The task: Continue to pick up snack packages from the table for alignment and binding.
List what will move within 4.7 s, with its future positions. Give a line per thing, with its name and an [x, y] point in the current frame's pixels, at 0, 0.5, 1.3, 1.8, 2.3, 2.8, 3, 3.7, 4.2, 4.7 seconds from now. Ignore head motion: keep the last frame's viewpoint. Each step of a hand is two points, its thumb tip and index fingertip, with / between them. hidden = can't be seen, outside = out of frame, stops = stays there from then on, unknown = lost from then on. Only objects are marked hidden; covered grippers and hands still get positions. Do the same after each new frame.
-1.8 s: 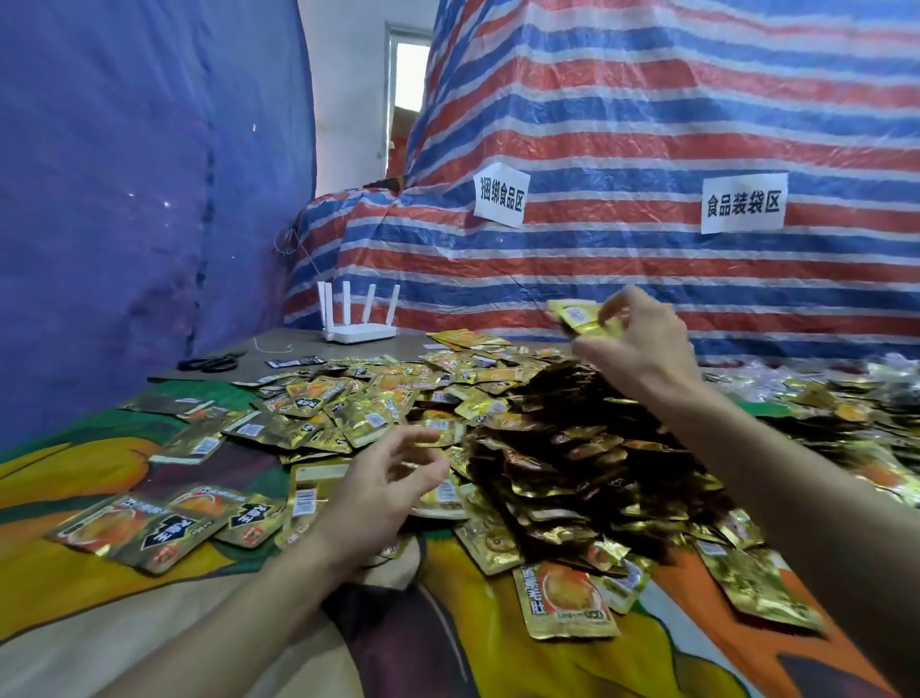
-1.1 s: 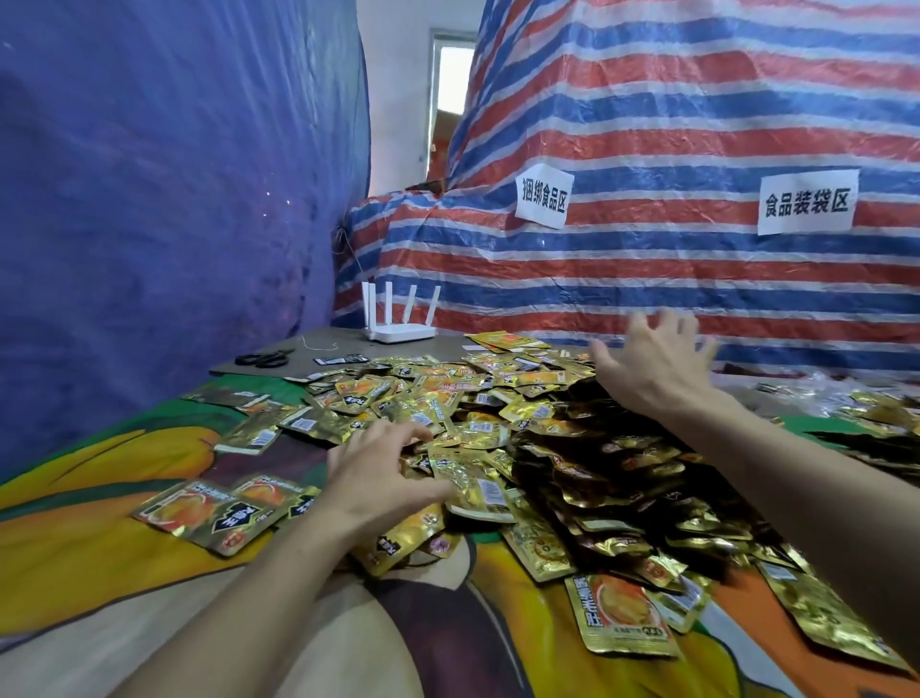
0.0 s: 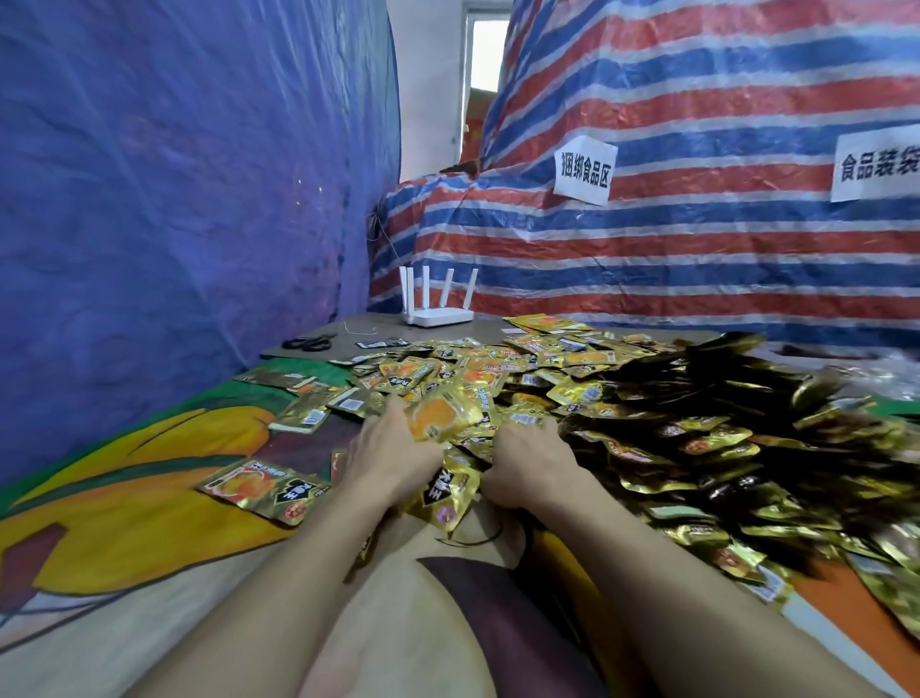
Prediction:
bundle of gold snack packets: [443, 453] [433, 430] [438, 441] [461, 445] [491, 448] [512, 453] [502, 457] [479, 438] [498, 460] [541, 469]
left hand: [426, 452]/[406, 416] [436, 396]/[408, 392] [401, 407]/[384, 355] [445, 416]/[454, 396] [450, 360]/[451, 397] [549, 423]/[503, 418] [541, 448]/[493, 390] [543, 451]/[493, 357] [523, 477]/[514, 393] [580, 506]/[588, 406]
right hand: [497, 472]/[511, 470] [517, 418]/[502, 413] [448, 408]/[443, 417] [412, 468]/[413, 410] [467, 497]/[460, 432] [490, 470]/[485, 399] [471, 490]/[484, 396] [451, 546]/[471, 396] [550, 517]/[553, 393] outside

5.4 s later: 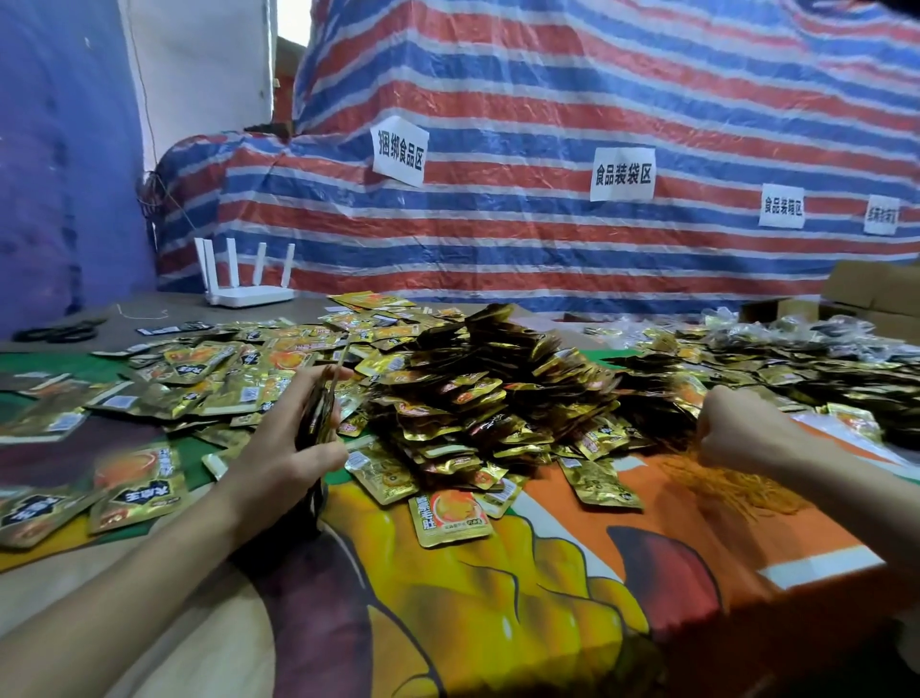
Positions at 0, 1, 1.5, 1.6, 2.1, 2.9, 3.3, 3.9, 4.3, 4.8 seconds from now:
bundle of gold snack packets: [316, 439] [274, 417] [268, 431] [268, 430] [271, 435] [239, 396] [280, 397] [292, 417] [282, 397] [427, 260]
yellow rubber band: hidden [318, 382] [321, 399] [321, 403] [323, 405] [269, 412] [283, 393] [279, 403] [288, 396] hidden
left hand: [345, 455]/[363, 379] [291, 416]/[337, 388] [287, 418]/[326, 395] [284, 419]/[325, 396] [286, 425]/[332, 404] [241, 353]/[236, 369] [266, 362]/[293, 378] [259, 367]/[316, 371] [297, 376]/[328, 377] [322, 377]/[321, 380]
right hand: [716, 449]/[714, 447] [329, 382]/[331, 371] [333, 401]/[326, 397] [333, 408]/[328, 410] [357, 387]/[353, 399] [246, 452]/[270, 380] [250, 434]/[283, 363] [325, 380]/[307, 394] [263, 462]/[291, 378] [420, 292]/[449, 253]

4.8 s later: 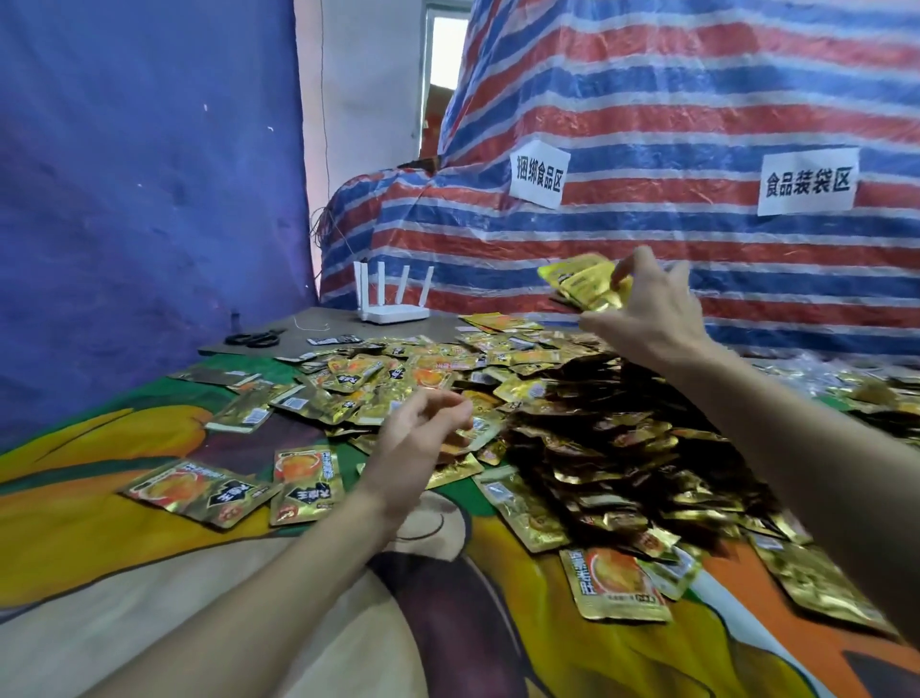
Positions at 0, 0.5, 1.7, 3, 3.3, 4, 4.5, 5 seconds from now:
bundle of gold snack packets: hidden hidden [382, 413] [338, 406] [329, 407] [424, 399] [464, 431] [455, 436]
left hand: [475, 404]/[471, 406] [378, 415]/[387, 407] [349, 408]/[353, 401] [342, 398]/[349, 393] [341, 398]/[341, 391] [404, 402]/[410, 374] [477, 464]/[463, 399] [468, 490]/[443, 408]
right hand: [577, 318]/[613, 276] [556, 347]/[594, 340] [406, 466]/[418, 445] [357, 551]/[363, 481] [395, 499]/[383, 489] [469, 370]/[456, 401] [505, 364]/[480, 372] [488, 372]/[439, 385]

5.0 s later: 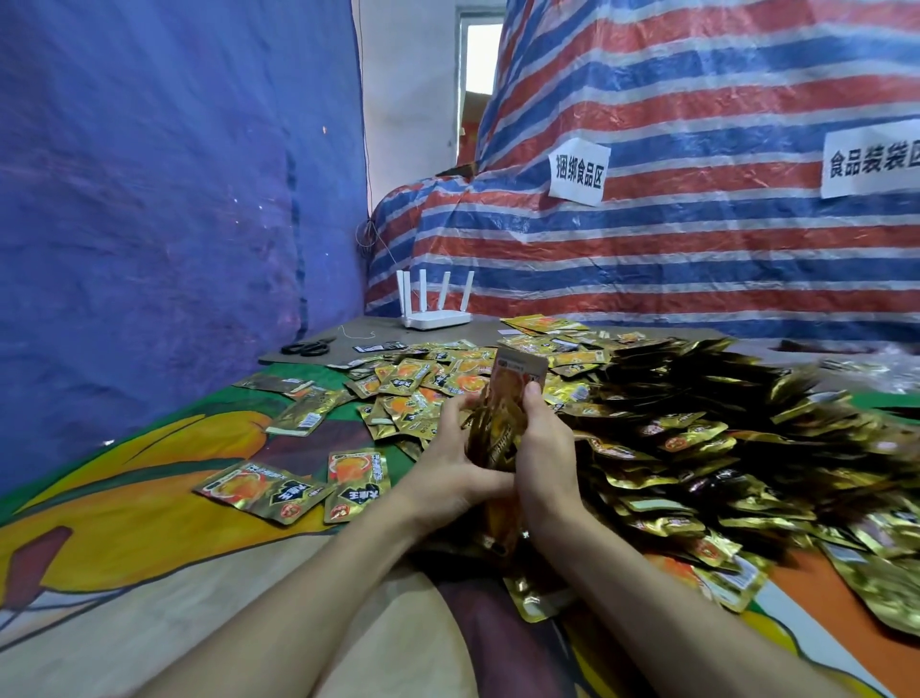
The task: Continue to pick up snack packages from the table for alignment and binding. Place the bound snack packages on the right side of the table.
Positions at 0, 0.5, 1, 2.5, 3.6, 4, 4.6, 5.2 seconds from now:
bundle of gold snack packets: [500, 439] [476, 443] [467, 450] [628, 479] [517, 479] [520, 479] [516, 470] [487, 458]
left hand: [515, 493]/[487, 411] [510, 448]/[467, 384] [498, 456]/[471, 346] [648, 496]/[670, 406] [541, 478]/[553, 388] [544, 482]/[558, 389] [543, 469]/[552, 382] [516, 454]/[521, 441]
right hand: [531, 375]/[483, 388] [495, 410]/[450, 416] [485, 435]/[481, 456] outside unknown

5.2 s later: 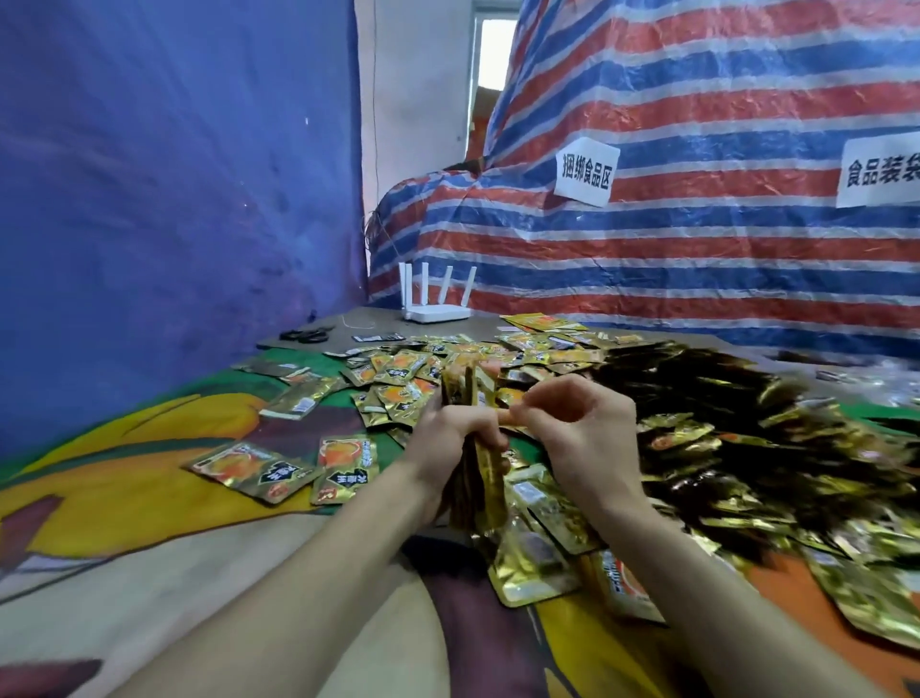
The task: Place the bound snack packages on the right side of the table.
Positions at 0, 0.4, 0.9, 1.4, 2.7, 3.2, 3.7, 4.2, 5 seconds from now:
bundle of gold snack packets: [474, 446] [479, 439] [478, 440] [442, 405] [528, 370] [533, 390] [554, 397] stops
stack of gold and orange snack packets: hidden hidden hidden hidden hidden hidden [435, 441] [393, 430] [445, 401]
yellow rubber band: [510, 414] [514, 420] [550, 420] [459, 421] hidden hidden hidden hidden hidden
left hand: [503, 444]/[510, 432] [492, 427]/[507, 409] [495, 430]/[520, 408] [446, 364]/[413, 375] [471, 358]/[468, 364] [430, 394]/[432, 385] [407, 384]/[357, 368] [392, 421]/[339, 409] [368, 469]/[342, 459]
right hand: [512, 407]/[517, 404] [523, 423]/[513, 430] [542, 400]/[521, 350] [435, 462]/[463, 386] [511, 413]/[545, 379] [539, 403]/[550, 395] [474, 464]/[518, 459] [375, 449]/[417, 405] [446, 408]/[453, 405]

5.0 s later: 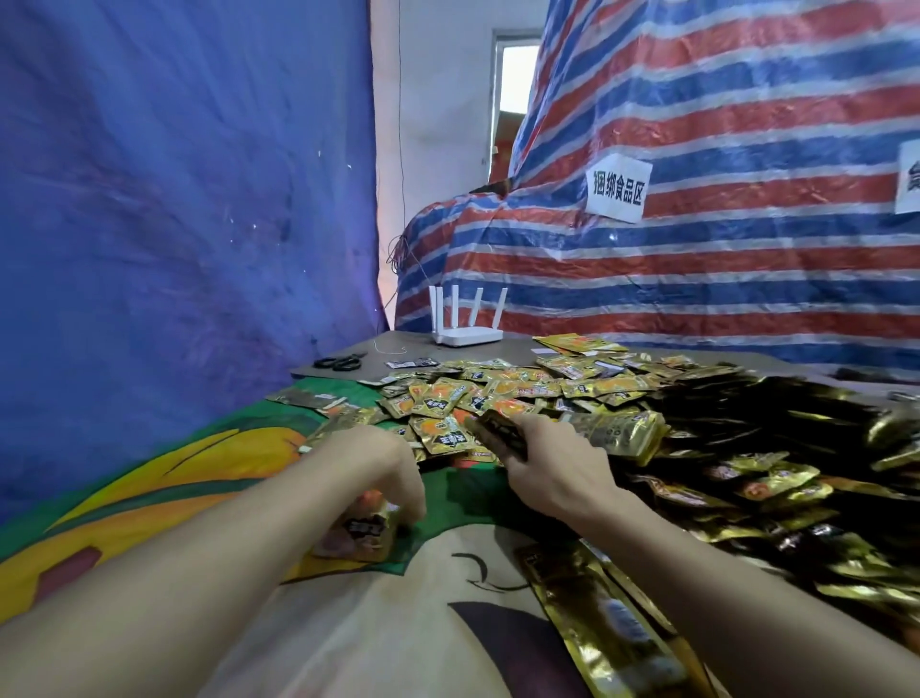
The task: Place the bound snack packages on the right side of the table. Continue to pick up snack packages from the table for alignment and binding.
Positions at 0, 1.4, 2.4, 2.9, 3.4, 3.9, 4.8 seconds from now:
stack of gold and orange snack packets: [496, 436] [543, 439] [508, 447] [538, 453] [589, 488] [751, 554] [720, 544]
left hand: [416, 512]/[386, 500] [579, 431]/[507, 415] [548, 461]/[507, 427] [601, 511]/[522, 387] [618, 542]/[626, 426] [786, 622]/[816, 487] [772, 622]/[777, 481]
right hand: [498, 444]/[504, 440] [544, 442]/[541, 442] [597, 388]/[591, 383] [568, 390]/[538, 454] [616, 436]/[608, 451] outside outside

